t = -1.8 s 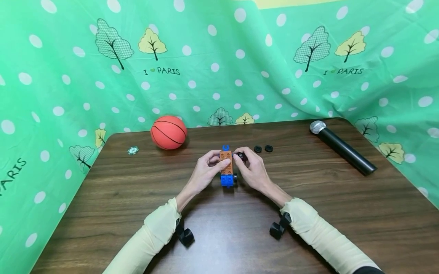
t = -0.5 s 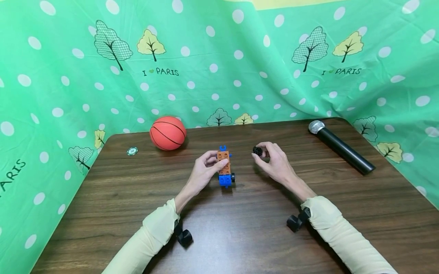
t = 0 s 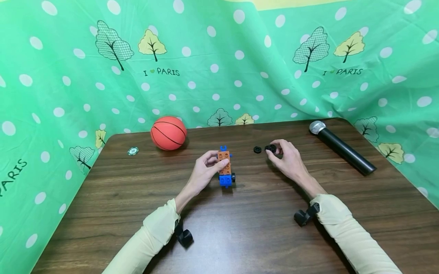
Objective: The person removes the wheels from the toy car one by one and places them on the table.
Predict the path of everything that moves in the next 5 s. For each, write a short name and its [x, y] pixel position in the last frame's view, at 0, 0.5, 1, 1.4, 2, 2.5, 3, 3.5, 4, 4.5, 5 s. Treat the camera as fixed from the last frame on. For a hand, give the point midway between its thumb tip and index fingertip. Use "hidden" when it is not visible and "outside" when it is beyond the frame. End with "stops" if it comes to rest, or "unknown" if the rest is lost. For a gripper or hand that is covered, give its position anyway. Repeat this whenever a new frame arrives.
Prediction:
orange and blue toy car: [225, 167] [224, 167] [225, 167] [225, 168] [225, 168] [225, 167] [226, 166] [228, 164] [228, 160] stops
right hand: [277, 148] [285, 146] [285, 148] [284, 148] [284, 147] [285, 146] [262, 158] [243, 171] [244, 167] stops

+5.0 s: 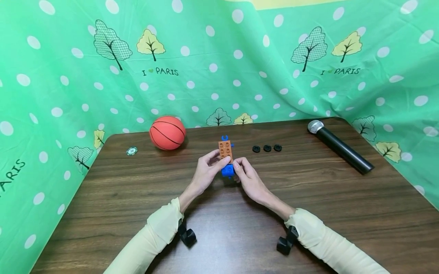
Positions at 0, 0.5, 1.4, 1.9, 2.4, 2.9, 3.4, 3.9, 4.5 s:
black toy wheel: hidden hidden hidden hidden hidden hidden [236, 173] [244, 163] [255, 161]
right hand: [240, 165] [240, 167] [242, 169] [242, 170] [241, 171] [241, 172] [242, 172] [248, 165] [261, 162]

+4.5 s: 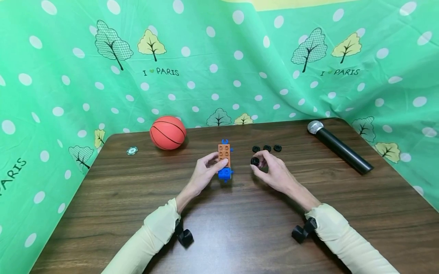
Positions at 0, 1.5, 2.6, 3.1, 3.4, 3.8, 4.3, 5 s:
orange and blue toy car: [224, 160] [220, 159] [220, 159] [220, 159] [220, 160] [225, 162] [230, 172] [232, 174]
black toy wheel: [255, 161] [288, 148] stops
left hand: [232, 159] [229, 158] [228, 157] [228, 158] [228, 158] [232, 160] [239, 169] [235, 172]
right hand: [261, 162] [295, 148] [296, 147] [297, 147] [294, 145] [271, 152] [248, 165] [249, 172]

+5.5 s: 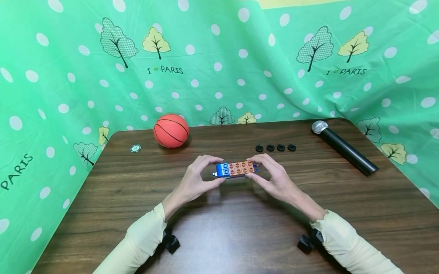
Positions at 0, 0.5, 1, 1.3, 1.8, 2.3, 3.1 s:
orange and blue toy car: [236, 170] [232, 170] [229, 164] [227, 161] [224, 158] stops
left hand: [230, 172] [226, 172] [222, 166] [221, 162] [220, 158] stops
right hand: [255, 169] [252, 170] [247, 165] [245, 161] [242, 158] stops

